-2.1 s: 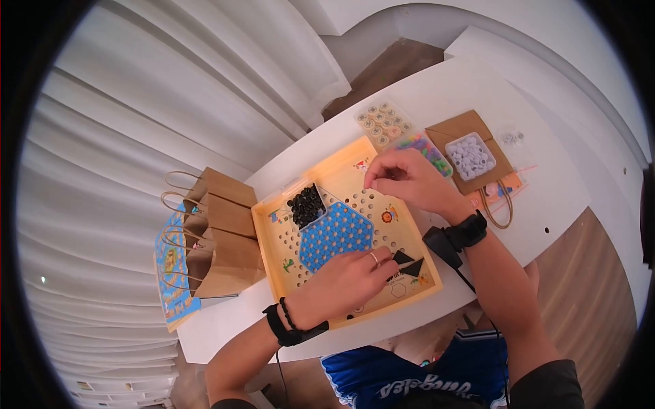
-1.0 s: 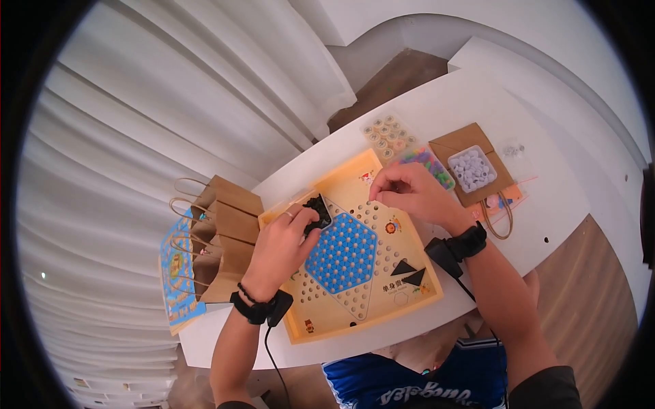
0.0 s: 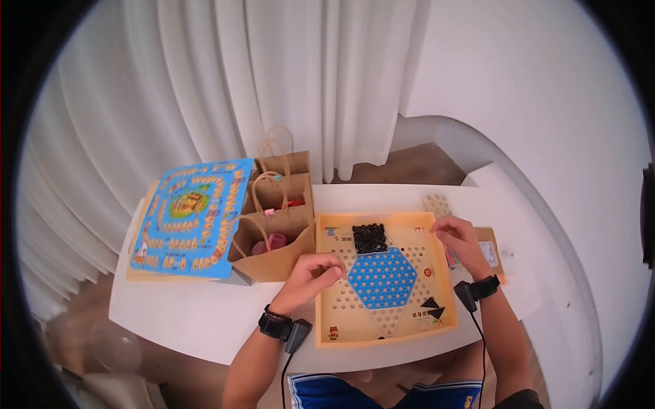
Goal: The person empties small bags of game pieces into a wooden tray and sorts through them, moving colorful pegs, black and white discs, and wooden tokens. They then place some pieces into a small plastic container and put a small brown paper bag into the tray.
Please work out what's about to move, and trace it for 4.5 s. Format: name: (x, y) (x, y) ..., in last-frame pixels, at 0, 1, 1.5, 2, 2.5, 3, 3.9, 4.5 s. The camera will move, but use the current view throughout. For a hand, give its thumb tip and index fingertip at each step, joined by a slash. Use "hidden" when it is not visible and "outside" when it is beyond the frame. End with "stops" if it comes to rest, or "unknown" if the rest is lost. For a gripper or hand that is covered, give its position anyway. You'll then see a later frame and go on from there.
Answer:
clear box of black discs: (369, 238) (367, 244) (400, 272) (471, 294) (462, 296) stops
clear box of wooden tokens: (437, 206) (437, 206) (437, 206) (437, 206) (437, 206) (440, 209) (438, 201) (345, 243)
right hand: (437, 237)/(431, 236) (368, 257)/(374, 247) (406, 294)/(415, 275) (474, 310)/(479, 294) (470, 299)/(472, 289) (439, 205)/(457, 200) (451, 193)/(446, 196) (359, 262)/(367, 230)

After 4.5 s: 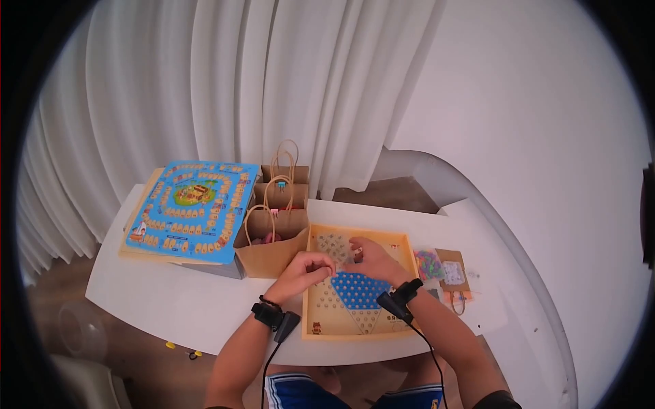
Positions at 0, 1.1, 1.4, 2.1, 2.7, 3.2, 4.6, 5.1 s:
clear box of colorful pegs: (429, 265) (428, 262) (429, 262) (375, 255) (360, 253) stops
clear box of white discs: (452, 272) (452, 272) (452, 272) (452, 272) (452, 272) (451, 274) (387, 247) (385, 249)
right hand: (344, 267)/(351, 241) (424, 268)/(438, 247) (425, 264)/(434, 254) (377, 251)/(381, 241) (388, 261)/(394, 245) (445, 283)/(457, 276) (397, 254)/(399, 245) (436, 319)/(436, 302)

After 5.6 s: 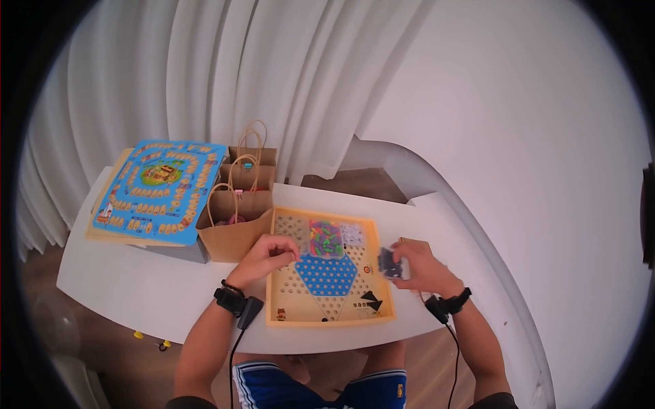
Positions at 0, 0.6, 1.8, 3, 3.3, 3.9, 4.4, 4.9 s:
clear box of black discs: (391, 263) (356, 259) stops
flat brown paper bag with orange packet: (418, 249) (418, 249) (418, 259) (309, 292) stops
right hand: (395, 280)/(401, 261) (363, 278)/(367, 265) (420, 265)/(431, 255) (321, 275)/(303, 259) (366, 262)/(361, 247) (372, 272)/(359, 254) (439, 269)/(452, 263) (437, 266)/(437, 262)

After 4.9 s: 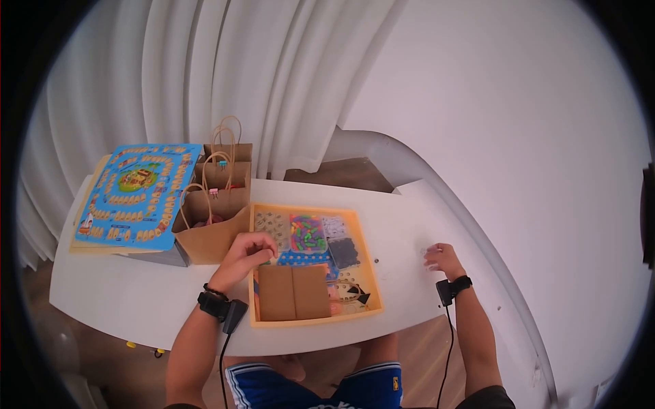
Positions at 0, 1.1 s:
small clear bag of dice: (432, 258) (303, 298)
right hand: (426, 255)/(427, 252) (367, 271)/(374, 267)

